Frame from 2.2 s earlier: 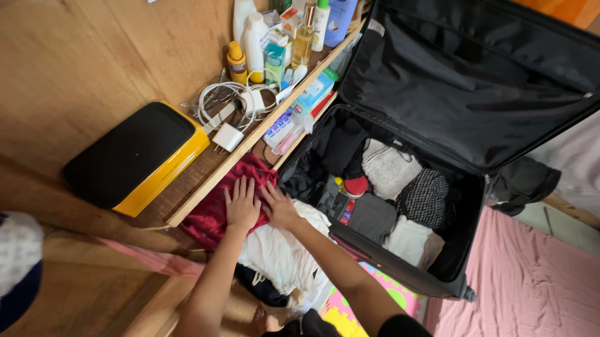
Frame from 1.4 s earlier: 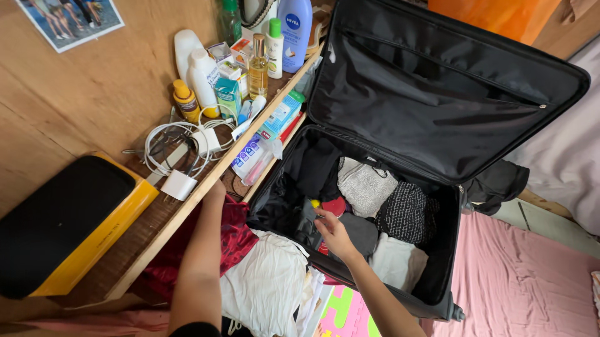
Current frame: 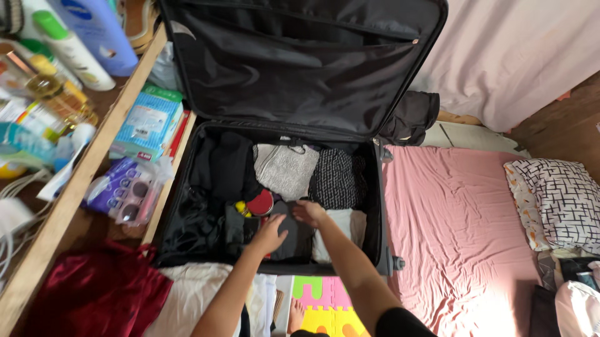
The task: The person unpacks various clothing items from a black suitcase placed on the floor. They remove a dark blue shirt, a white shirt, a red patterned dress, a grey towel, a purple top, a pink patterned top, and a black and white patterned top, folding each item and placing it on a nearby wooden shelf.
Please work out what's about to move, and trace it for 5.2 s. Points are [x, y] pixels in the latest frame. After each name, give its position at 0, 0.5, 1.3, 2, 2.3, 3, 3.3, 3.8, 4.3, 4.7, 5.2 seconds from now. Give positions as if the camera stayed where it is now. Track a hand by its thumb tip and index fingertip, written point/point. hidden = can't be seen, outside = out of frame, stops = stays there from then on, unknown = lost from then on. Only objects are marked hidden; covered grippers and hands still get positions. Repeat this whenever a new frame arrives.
light grey knit garment: [285, 169] [287, 160] [280, 227] [300, 270] [323, 249] [254, 334] [255, 306] [282, 274] [285, 240] [284, 244] [280, 281]
left hand: [286, 231]/[283, 214] [270, 221]/[267, 210] [277, 255]/[266, 229] [290, 227]/[260, 193] [248, 205]/[246, 184] [246, 205]/[264, 187] [276, 232]/[311, 225] [141, 187]/[188, 190] [158, 167]/[159, 161] [179, 168]/[177, 161] [130, 207]/[135, 198]
right hand: [297, 197]/[293, 199] [301, 163]/[293, 170] [291, 223]/[284, 219] [327, 191]/[329, 194] [460, 159]/[458, 161] outside [321, 230]/[320, 210] [422, 170]/[402, 159] [420, 177]/[413, 171] [397, 195]/[394, 187] [429, 207]/[432, 199]

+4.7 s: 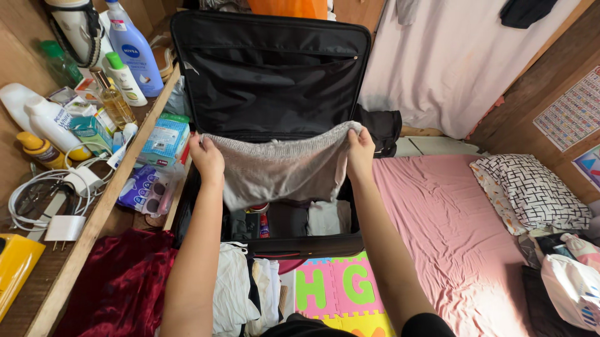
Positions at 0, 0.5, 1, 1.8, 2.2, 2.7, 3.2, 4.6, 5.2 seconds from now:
light grey knit garment: [281, 168] [280, 172] [310, 179] [259, 188] [267, 215] [253, 218] [196, 257] [107, 277] [107, 277]
purple top: [307, 169] [307, 169] [307, 169] [307, 169] [307, 169] [307, 169] [307, 169] [307, 169] [300, 145]
left hand: [204, 136]/[202, 134] [182, 144]/[183, 143] [303, 96]/[286, 82] [203, 157]/[231, 160] [250, 200]/[258, 190] [208, 188]/[226, 186] [145, 278]/[157, 267] [209, 235]/[196, 212] [276, 210]/[273, 201]
right hand: [352, 131]/[349, 126] [369, 127]/[370, 123] [305, 78]/[302, 72] [277, 145]/[267, 147] [279, 165]/[286, 147] [257, 195]/[243, 187] [195, 222]/[188, 229] [241, 199]/[243, 189] [295, 175]/[298, 177]

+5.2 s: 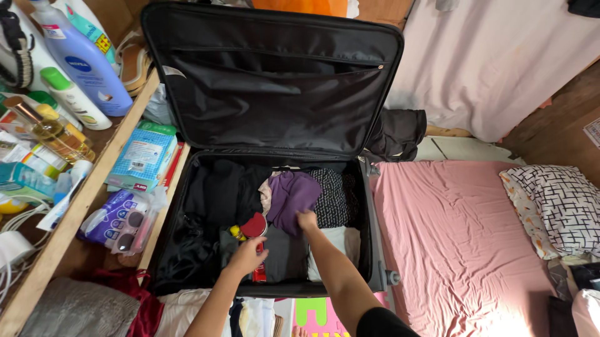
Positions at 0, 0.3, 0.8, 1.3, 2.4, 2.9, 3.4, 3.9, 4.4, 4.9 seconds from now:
purple top: [293, 198] [282, 193] [263, 199] [280, 216] [239, 247] [226, 286] [195, 233] [240, 228] [275, 220] [273, 277]
left hand: [268, 250]/[265, 236] [274, 229]/[247, 196] [248, 151]/[271, 158] [266, 214]/[263, 187] [223, 169]/[228, 189] [246, 248]/[249, 214] [85, 161]/[125, 132] [140, 199]/[108, 161] [105, 174]/[122, 147] [117, 286]/[109, 265]
right hand: [293, 204]/[298, 203] [298, 169]/[294, 167] [291, 221]/[286, 204] [309, 169]/[296, 182] [249, 231]/[242, 215] [250, 212]/[232, 197] [273, 258]/[278, 251] [387, 182]/[382, 169] [447, 160]/[437, 152] [469, 250]/[461, 234]

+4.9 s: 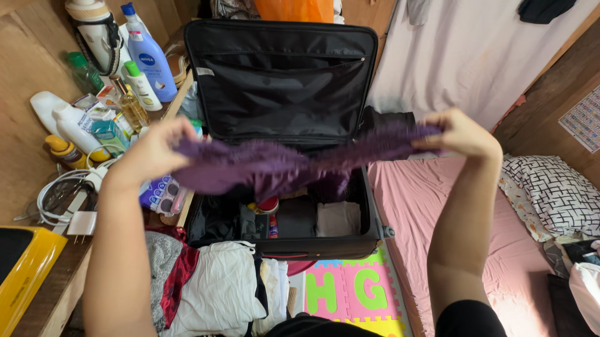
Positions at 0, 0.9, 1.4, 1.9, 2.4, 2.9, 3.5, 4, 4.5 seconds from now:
purple top: [291, 164] [284, 187] [293, 163] [308, 164] [279, 156] [269, 173] [267, 234] [238, 205] [245, 216]
left hand: [199, 163]/[195, 148] [218, 141]/[209, 146] [169, 156]/[154, 147] [297, 99]/[292, 94] [267, 101]/[265, 96] [237, 162]/[228, 143] [245, 214]/[244, 210] [213, 208]/[210, 197] [192, 206]/[199, 202]
right hand: [417, 147]/[412, 138] [349, 140]/[347, 142] [391, 123]/[394, 120] [310, 96]/[306, 85] [288, 155]/[283, 145] [307, 157]/[302, 138] [290, 209]/[296, 191] [284, 178]/[281, 173] [260, 181]/[250, 184]

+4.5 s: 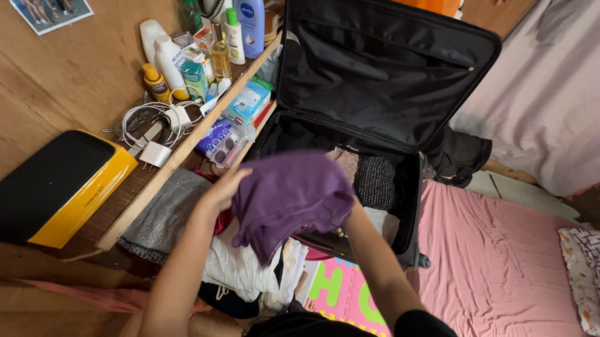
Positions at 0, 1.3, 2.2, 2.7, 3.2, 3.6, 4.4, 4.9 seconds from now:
purple top: [291, 198] [181, 218] [174, 201] stops
pink patterned top: [344, 163] [344, 163] [344, 163] [355, 157] [376, 142] [422, 137] [373, 162] [390, 183]
left hand: [249, 171]/[255, 169] [202, 186]/[183, 178] [283, 185]/[280, 166] [329, 198]/[330, 186] [343, 162]/[337, 144] [390, 174]/[375, 148] [375, 96]/[384, 99] [370, 125]/[380, 125]
right hand: [315, 170]/[304, 169] [222, 183]/[215, 179] [292, 170]/[292, 167] [333, 170]/[330, 162] [390, 126]/[389, 120] [520, 110]/[520, 79] [395, 186]/[389, 177] [460, 126]/[442, 128]

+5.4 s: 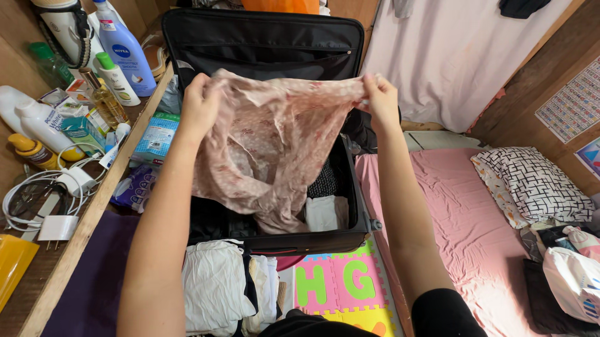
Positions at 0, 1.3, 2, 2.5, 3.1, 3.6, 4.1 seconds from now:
pink patterned top: [267, 145] [275, 190] [272, 186] [265, 145] [285, 187] [254, 157] [258, 214]
left hand: [222, 88]/[213, 90] [185, 158]/[206, 154] [217, 159]/[222, 154] [195, 127]/[190, 120] [290, 102]/[284, 89] [243, 153]/[218, 113] [240, 218]/[247, 218]
right hand: [368, 75]/[361, 83] [376, 141]/[362, 134] [324, 141]/[326, 145] [346, 107]/[346, 102] [287, 116]/[261, 97] [277, 150]/[272, 145] [286, 199]/[277, 197]

